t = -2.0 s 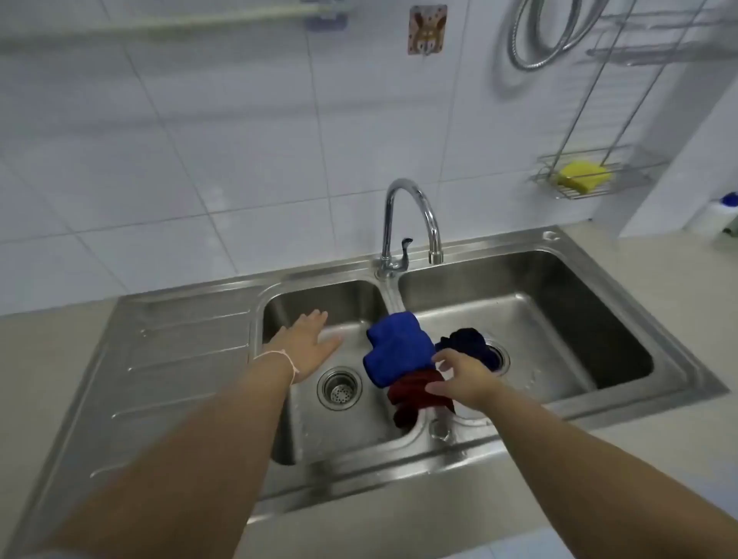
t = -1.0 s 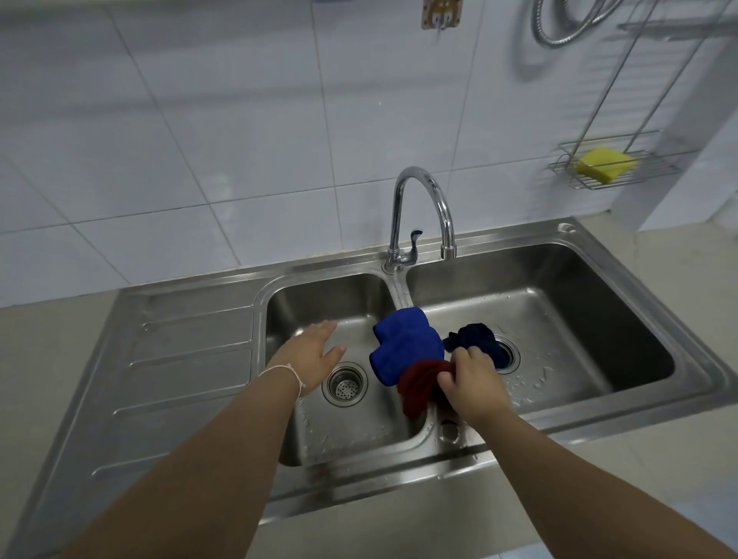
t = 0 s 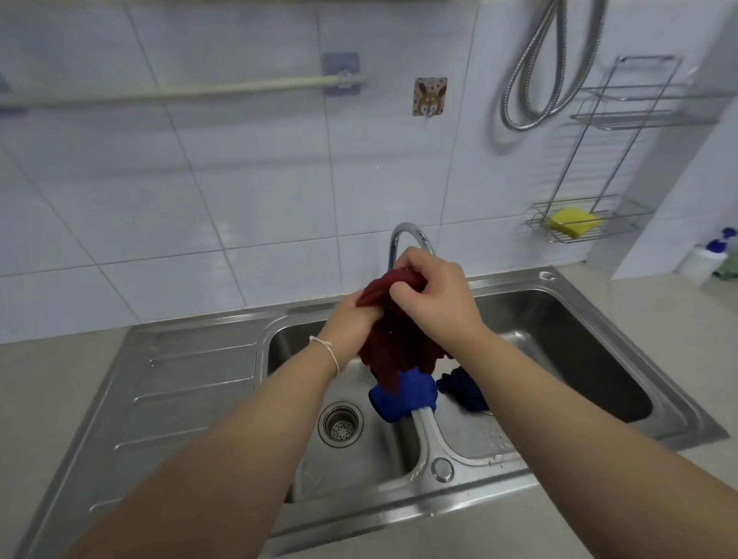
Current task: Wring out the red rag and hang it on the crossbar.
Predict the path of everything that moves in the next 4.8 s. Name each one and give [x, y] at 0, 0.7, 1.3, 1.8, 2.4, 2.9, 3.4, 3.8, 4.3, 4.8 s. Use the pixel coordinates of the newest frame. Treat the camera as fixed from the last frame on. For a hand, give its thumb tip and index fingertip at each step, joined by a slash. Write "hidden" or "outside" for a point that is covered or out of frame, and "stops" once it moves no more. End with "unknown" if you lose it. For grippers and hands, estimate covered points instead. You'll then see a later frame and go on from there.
red rag: [394, 331] [384, 283] [321, 322] [322, 301] [327, 309] [330, 313] [334, 315] [333, 306] [310, 317] [336, 311]
left hand: [377, 311]/[395, 300] [345, 242]/[384, 267] [300, 247]/[408, 298] [361, 322]/[380, 324] [309, 318]/[317, 324] [304, 316]/[312, 309] [307, 312]/[316, 300] [339, 323]/[344, 295] [316, 253]/[370, 322] [329, 332]/[326, 331]
right hand: [397, 286]/[395, 285] [346, 314]/[354, 314] [327, 286]/[294, 272] [332, 272]/[321, 273] [342, 310]/[339, 315] [336, 322]/[332, 329] [340, 327]/[328, 328] [333, 325]/[334, 314] [333, 294]/[315, 283] [342, 311]/[339, 307]

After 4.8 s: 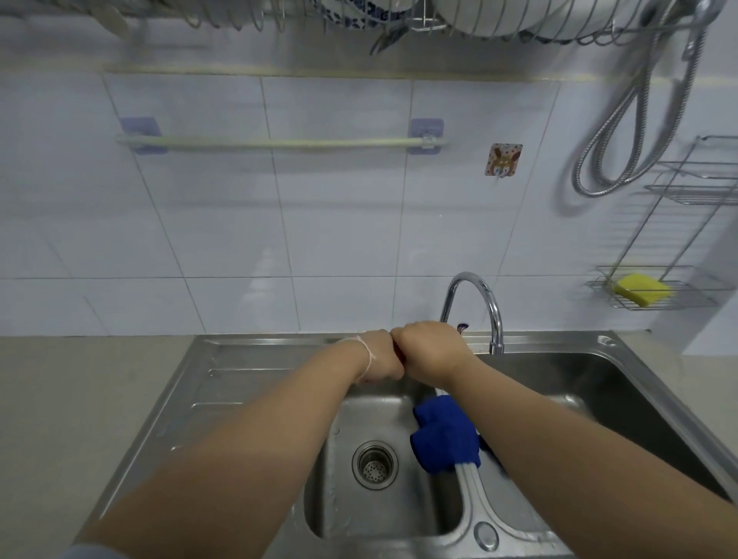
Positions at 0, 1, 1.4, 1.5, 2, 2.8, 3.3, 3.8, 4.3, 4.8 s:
red rag: [399, 350] [397, 352] [397, 352] [398, 340] [397, 293] [405, 331] [386, 294] [377, 300] [389, 310] [385, 309]
left hand: [391, 370]/[388, 369] [373, 353]/[386, 326] [382, 349]/[385, 329] [389, 346]/[384, 324] [398, 281]/[402, 284] [411, 277]/[414, 258] [370, 241]/[377, 232] [348, 271]/[335, 276] [323, 304]/[322, 298] [320, 311]/[313, 316]
right hand: [405, 352]/[401, 347] [401, 364]/[396, 370] [400, 357]/[392, 359] [402, 357]/[386, 339] [409, 271]/[404, 283] [399, 254]/[401, 254] [426, 259]/[434, 242] [475, 236]/[483, 236] [463, 282]/[454, 277] [468, 293]/[454, 286]

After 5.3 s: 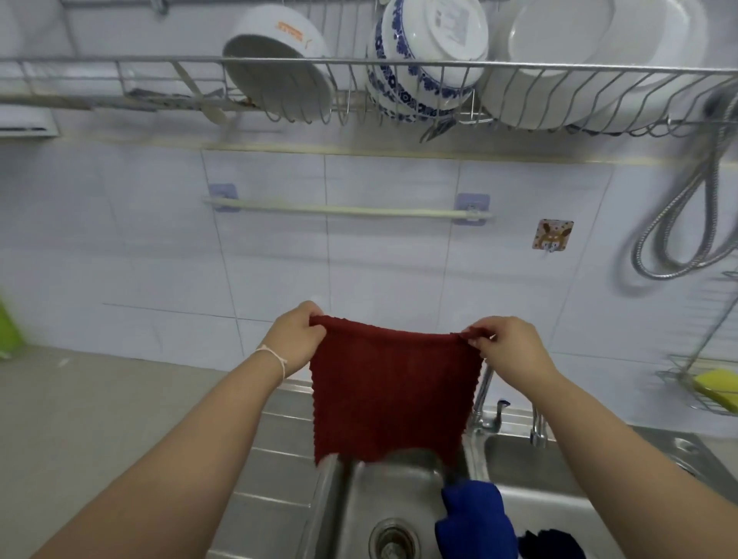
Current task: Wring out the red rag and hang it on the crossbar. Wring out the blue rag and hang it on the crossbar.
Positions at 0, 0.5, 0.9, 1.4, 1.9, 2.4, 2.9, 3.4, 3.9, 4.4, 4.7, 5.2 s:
red rag: [394, 388] [320, 299] [300, 247] [308, 249] [315, 248] [312, 247] [306, 243] [303, 241] [301, 240] [291, 235] stops
left hand: [316, 329]/[325, 327] [227, 233]/[225, 237] [216, 191]/[211, 196] [242, 194]/[250, 192] [245, 196]/[245, 211] [243, 224]/[245, 230] [220, 195]/[221, 209] [223, 211]/[226, 212] [216, 212]/[220, 215] [300, 309]/[310, 297] [380, 399]/[387, 383] [426, 544]/[427, 509]
right hand: [474, 340]/[461, 333] [377, 232]/[376, 230] [341, 196]/[340, 179] [339, 220]/[335, 178] [336, 221]/[337, 214] [340, 225]/[345, 227] [357, 204]/[358, 207] [341, 223]/[347, 223] [341, 225]/[352, 223] [381, 343]/[377, 334] [456, 469]/[457, 451] outside/[503, 501]

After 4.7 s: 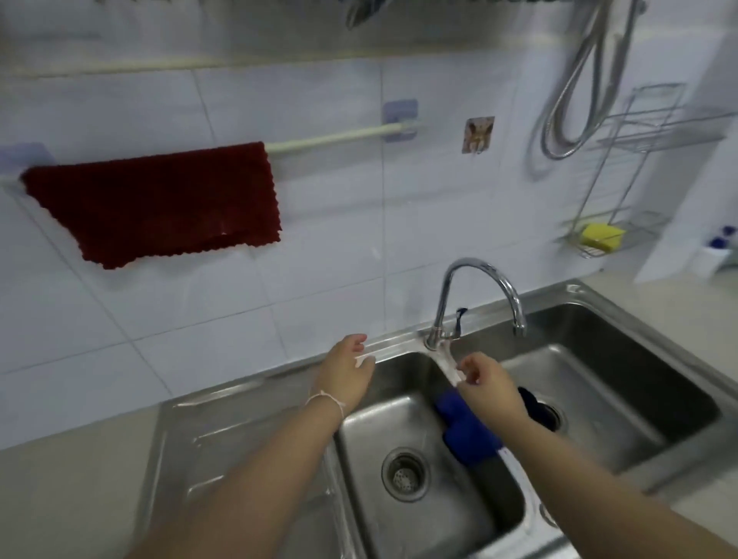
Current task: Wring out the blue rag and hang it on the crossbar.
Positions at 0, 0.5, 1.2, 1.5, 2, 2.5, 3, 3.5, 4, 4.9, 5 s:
blue rag with black trim: [466, 428] [476, 418] [489, 416] [492, 403] [486, 335] [448, 303] [425, 333] [454, 341] [453, 356] [426, 364] [427, 363]
left hand: [370, 356]/[367, 337] [453, 459]/[437, 429] [514, 442]/[466, 393] [491, 416]/[492, 407] [459, 327]/[454, 305] [438, 290]/[425, 281] [413, 290]/[472, 322] unknown
right hand: [463, 385]/[457, 370] [490, 454]/[488, 389] [508, 422]/[495, 414] [506, 401]/[496, 388] [495, 380]/[476, 287] [412, 360]/[398, 343] [413, 302]/[382, 269] [416, 283]/[396, 273] [427, 305]/[406, 306] [432, 352]/[415, 337] [432, 353]/[416, 337]

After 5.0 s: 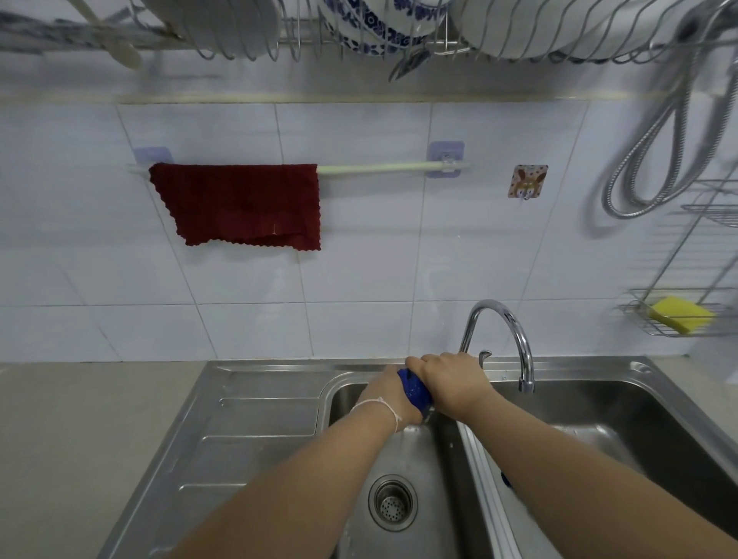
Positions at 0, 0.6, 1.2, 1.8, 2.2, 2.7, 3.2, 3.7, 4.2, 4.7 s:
blue rag with black trim: [415, 391] [415, 393] [418, 392] [419, 361] [419, 330] [419, 293] [447, 354] [422, 341] [424, 347] [429, 358]
left hand: [420, 410]/[406, 385] [413, 410]/[401, 378] [412, 411]/[402, 380] [425, 391]/[408, 368] [410, 306]/[423, 316] [373, 325]/[378, 328] [411, 264]/[428, 260] [387, 253]/[391, 248] [306, 230]/[307, 230] [344, 266]/[342, 263]
right hand: [428, 385]/[417, 365] [431, 394]/[423, 375] [431, 393]/[424, 375] [424, 378]/[424, 320] [436, 303]/[432, 294] [465, 256]/[460, 243] [438, 243]/[422, 226] [480, 247]/[482, 260] [507, 282]/[520, 282] [501, 300]/[507, 301]

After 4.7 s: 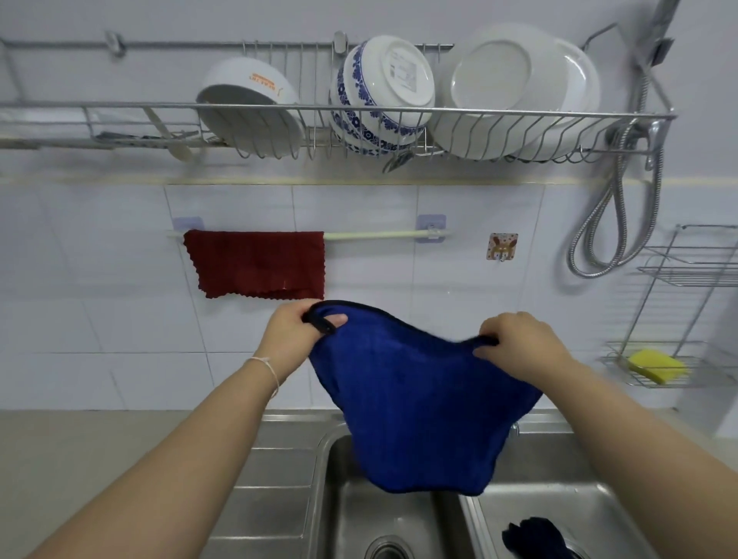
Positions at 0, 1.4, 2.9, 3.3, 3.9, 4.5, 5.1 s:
blue rag with black trim: [417, 398] [405, 409] [376, 359] [356, 277] [359, 280] [356, 286] [359, 289]
left hand: [345, 316]/[344, 314] [389, 414]/[392, 394] [300, 272]/[286, 280] [292, 196]/[280, 199] [304, 227]/[306, 213] [318, 227]/[311, 243] [317, 227]/[313, 237]
right hand: [479, 347]/[484, 348] [440, 284]/[443, 296] [464, 257]/[465, 261] [438, 207]/[440, 209] [415, 247]/[408, 217] [414, 239]/[403, 227] [419, 246]/[407, 229]

